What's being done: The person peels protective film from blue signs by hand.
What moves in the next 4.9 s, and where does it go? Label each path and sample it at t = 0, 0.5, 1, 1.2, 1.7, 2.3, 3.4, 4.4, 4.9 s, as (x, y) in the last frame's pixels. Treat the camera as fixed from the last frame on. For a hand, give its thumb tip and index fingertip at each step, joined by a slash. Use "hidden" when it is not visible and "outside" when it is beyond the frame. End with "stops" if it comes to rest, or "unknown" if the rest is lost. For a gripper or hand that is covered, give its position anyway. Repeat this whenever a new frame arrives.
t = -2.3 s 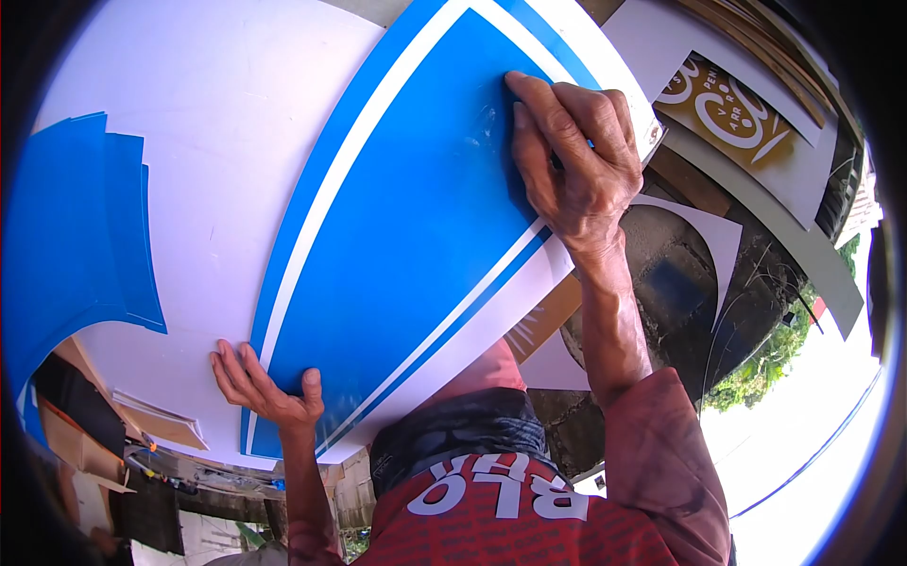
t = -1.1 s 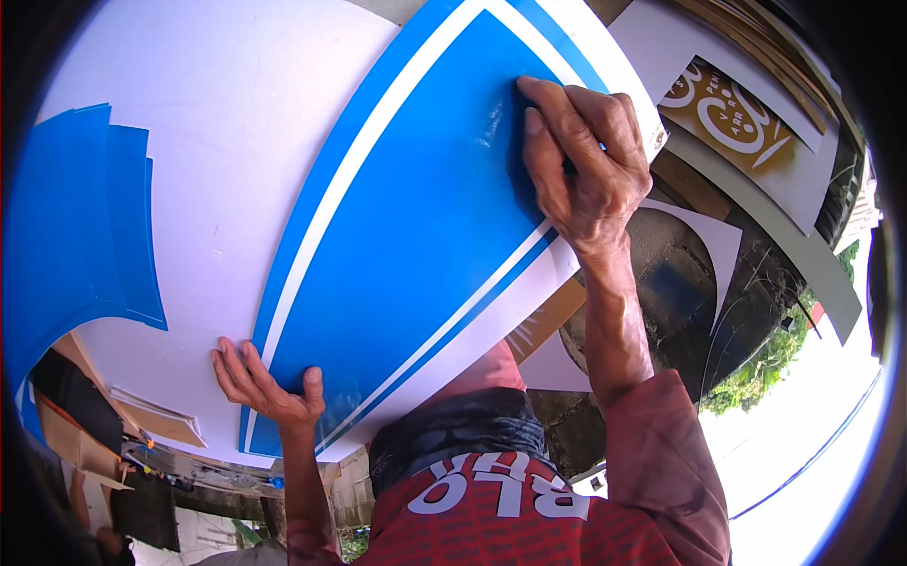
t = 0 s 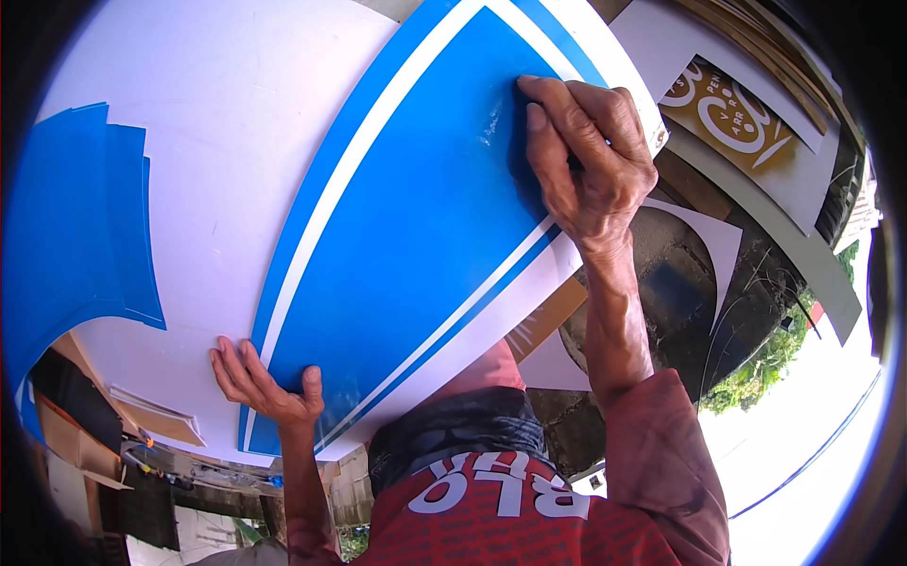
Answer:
right hand: (522, 115)/(525, 89) (538, 111)/(541, 82) (527, 103)/(529, 77) (521, 103)/(524, 77) (534, 106)/(530, 83) (538, 110)/(534, 82) (540, 97)/(532, 80) (528, 116)/(539, 104) (514, 145)/(533, 140)

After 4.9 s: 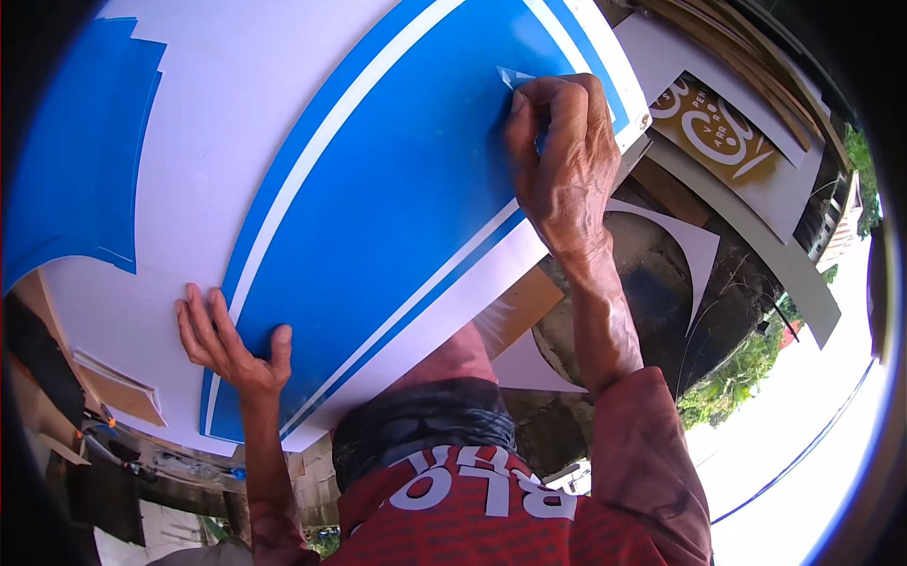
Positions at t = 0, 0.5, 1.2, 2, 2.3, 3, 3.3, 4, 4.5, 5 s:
clear protective film strip: (516, 79) (531, 89) (543, 99) (516, 110) (502, 118) (453, 148) (438, 145) (448, 167) (458, 147) (443, 162)
right hand: (512, 101)/(529, 96) (507, 110)/(526, 111) (550, 132)/(570, 102) (571, 121)/(576, 78) (572, 120)/(574, 76) (581, 125)/(594, 84) (581, 124)/(593, 84) (455, 193)/(473, 181) (470, 194)/(486, 168) (466, 171)/(487, 115)

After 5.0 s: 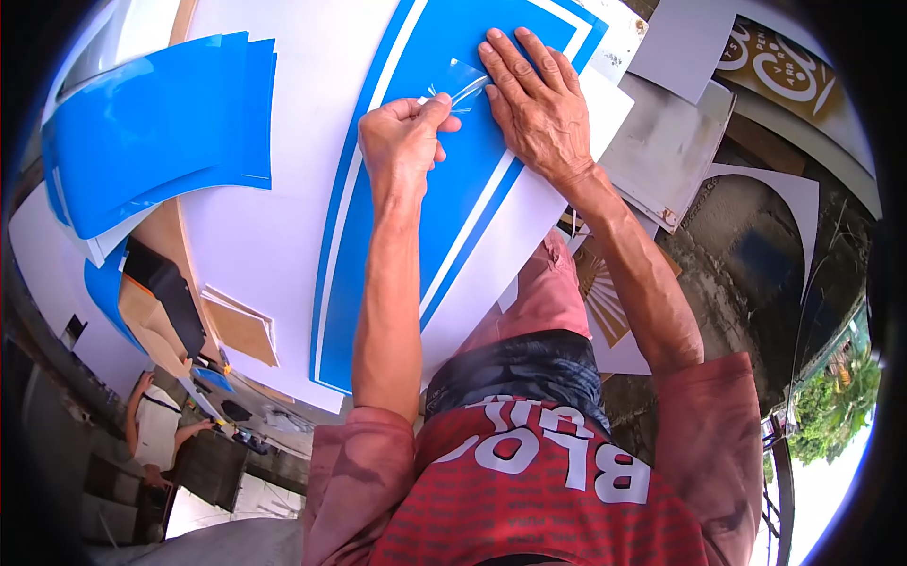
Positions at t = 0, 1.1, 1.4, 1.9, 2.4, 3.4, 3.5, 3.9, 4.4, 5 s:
clear protective film strip: (462, 86) (434, 146) (430, 158) (422, 179) (416, 197) (405, 206) (404, 210) (401, 220) (399, 232) (395, 244)
left hand: (451, 98)/(443, 111) (416, 176)/(414, 183) (410, 194)/(409, 200) (399, 216)/(400, 224) (390, 232)/(395, 245) (388, 241)/(391, 248) (385, 244)/(389, 251) (382, 257)/(386, 264) (376, 271)/(380, 276) unknown
right hand: (484, 91)/(481, 49) (492, 87)/(489, 45) (491, 89)/(487, 46) (491, 88)/(489, 45) (493, 92)/(486, 47) (454, 178)/(436, 137) (454, 178)/(435, 137) (450, 187)/(434, 142) (450, 185)/(434, 140) unknown

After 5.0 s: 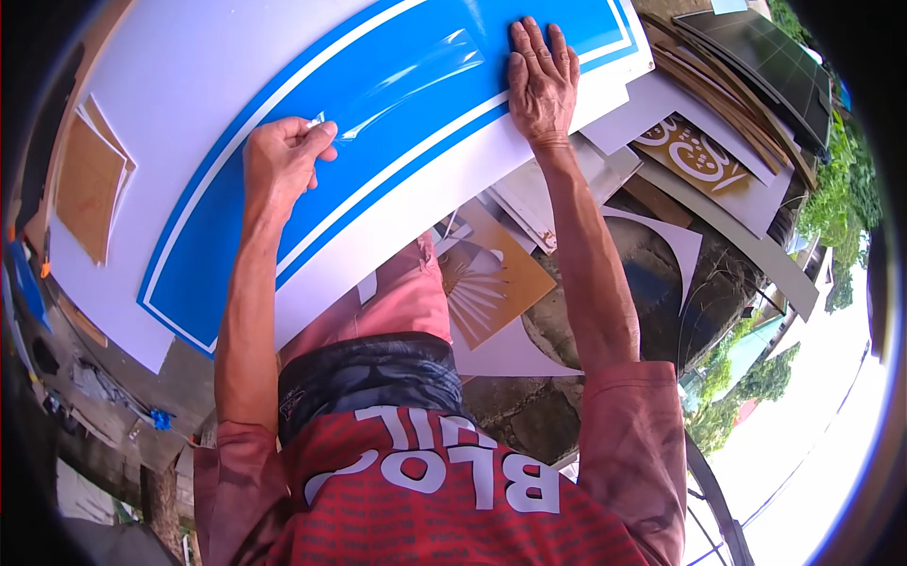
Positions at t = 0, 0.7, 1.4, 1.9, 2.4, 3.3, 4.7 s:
clear protective film strip: (400, 88) (377, 103) (352, 122) (353, 130) (344, 139) (325, 157) (267, 211)

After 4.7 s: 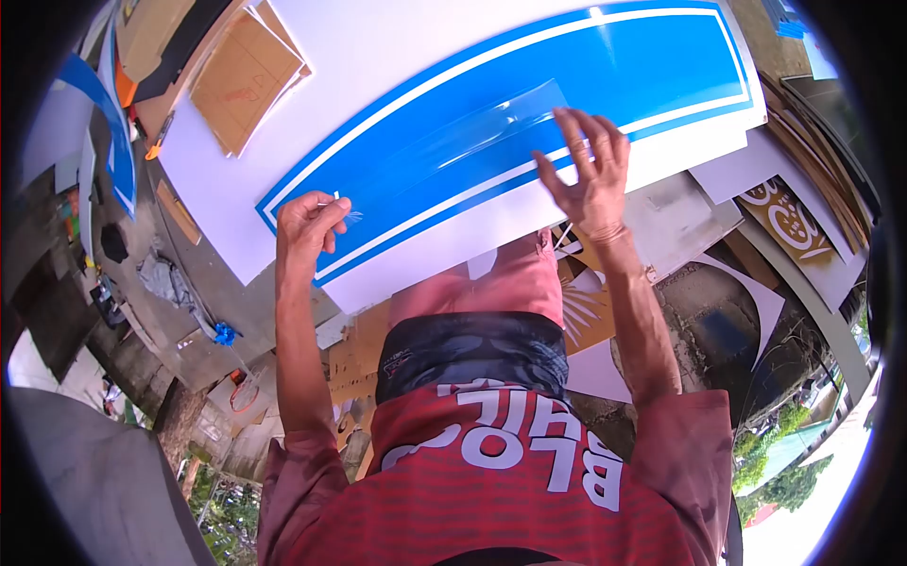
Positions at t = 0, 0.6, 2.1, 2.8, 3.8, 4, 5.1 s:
clear protective film strip: (451, 147) (437, 150) (480, 124) (439, 149) (396, 175) (390, 180) (367, 200)
left hand: (347, 199)/(344, 212) (360, 166)/(382, 146) (445, 141)/(434, 149) (404, 165)/(393, 176) (356, 195)/(348, 204) (347, 199)/(341, 209) (311, 236)/(299, 251)
right hand: (542, 151)/(556, 105) (446, 174)/(446, 158) (564, 115)/(575, 85) (565, 115)/(575, 85) (562, 114)/(576, 84) (562, 115)/(575, 84) (338, 263)/(312, 240)

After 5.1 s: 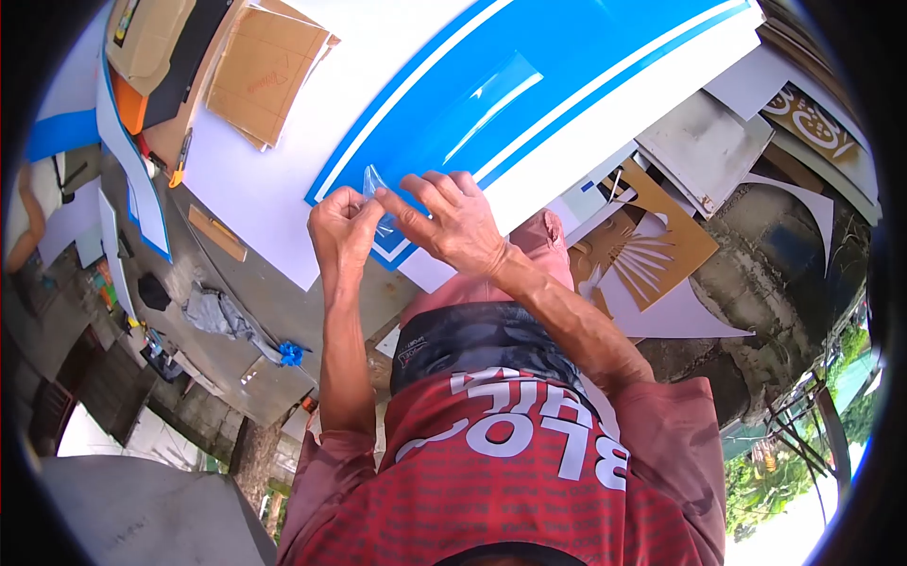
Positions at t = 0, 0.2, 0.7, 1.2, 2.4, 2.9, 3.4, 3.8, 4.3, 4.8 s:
clear protective film strip: (439, 141) (432, 153) (474, 112) (457, 125) (425, 158) (415, 172) (403, 187) (396, 194) (384, 209) (370, 233)
left hand: (380, 196)/(369, 217) (382, 197)/(384, 204) (448, 137)/(447, 141) (430, 138)/(426, 140) (395, 172)/(391, 174) (387, 189)/(381, 191) (375, 205)/(371, 206) (368, 215)/(364, 217) (355, 228)/(352, 229) (345, 247)/(343, 247)
right hand: (419, 218)/(386, 192) (416, 200)/(410, 179) (464, 134)/(457, 160) (527, 81)/(532, 46) stops

